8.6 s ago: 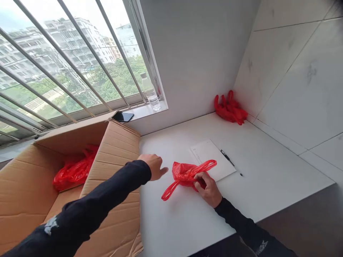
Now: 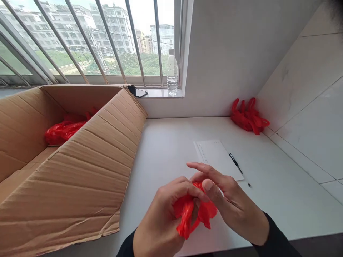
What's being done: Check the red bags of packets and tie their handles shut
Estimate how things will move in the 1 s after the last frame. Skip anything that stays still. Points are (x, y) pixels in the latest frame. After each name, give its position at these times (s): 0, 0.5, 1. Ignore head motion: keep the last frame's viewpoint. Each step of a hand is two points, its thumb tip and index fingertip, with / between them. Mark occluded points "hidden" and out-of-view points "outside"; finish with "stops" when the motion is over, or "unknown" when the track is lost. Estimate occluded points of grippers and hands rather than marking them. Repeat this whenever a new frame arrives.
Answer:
red plastic bag of packets: (196, 208) (192, 205) (192, 195)
left hand: (207, 207)/(209, 209) (181, 188)/(192, 175) (166, 210)/(169, 186)
right hand: (205, 183)/(190, 168) (191, 178)/(184, 181) (221, 178)/(213, 171)

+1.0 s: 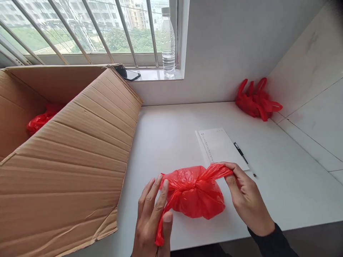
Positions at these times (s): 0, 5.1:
bunch of red plastic bags: (257, 103) (244, 98)
right hand: (225, 172)/(216, 165) (240, 101)/(246, 97)

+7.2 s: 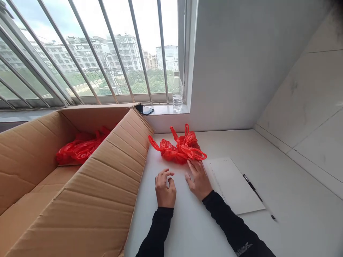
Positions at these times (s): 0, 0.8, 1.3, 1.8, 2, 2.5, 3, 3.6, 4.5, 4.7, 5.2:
red plastic bag of packets: (170, 152) (178, 163) (177, 168) (179, 170) (189, 179) (191, 179) (188, 179) (189, 180) (191, 182) (190, 182) (192, 177)
left hand: (169, 179)/(174, 175) (192, 180)/(193, 177) unknown
right hand: (189, 174)/(187, 161) (190, 176)/(187, 166) (190, 179)/(186, 170) (194, 179)/(189, 174) (202, 182)/(197, 175) (207, 181)/(203, 176) (208, 179)/(204, 178) (206, 177)/(206, 174) (207, 177)/(208, 176) (216, 172)/(216, 175) (226, 174)/(210, 173)

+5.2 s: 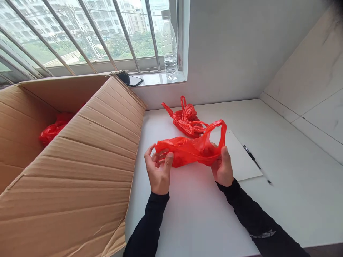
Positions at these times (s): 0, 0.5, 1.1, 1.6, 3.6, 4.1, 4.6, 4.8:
red plastic bag of packets: (187, 151) (183, 164) (190, 156) (181, 157) (186, 166) (186, 171) (184, 172) (181, 177)
left hand: (171, 154)/(157, 145) (185, 161)/(163, 146) (178, 165)/(181, 159) (165, 159)/(153, 155) unknown
right hand: (224, 145)/(206, 145) (186, 165)/(183, 158) (208, 145)/(204, 151) (211, 144)/(208, 153) (219, 148)/(215, 154) (219, 146)/(220, 158) (215, 148)/(208, 146) (223, 153)/(210, 149)

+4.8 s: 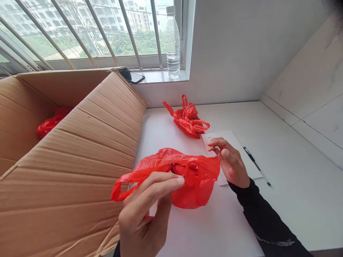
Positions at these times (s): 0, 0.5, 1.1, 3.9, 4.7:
red plastic bag of packets: (181, 175) (181, 189) hidden outside (189, 217)
left hand: (169, 191)/(186, 187) (159, 203)/(162, 210) outside/(222, 221) outside/(167, 234) (188, 224)/(187, 197)
right hand: (224, 152)/(211, 148) (208, 183)/(204, 181) unknown

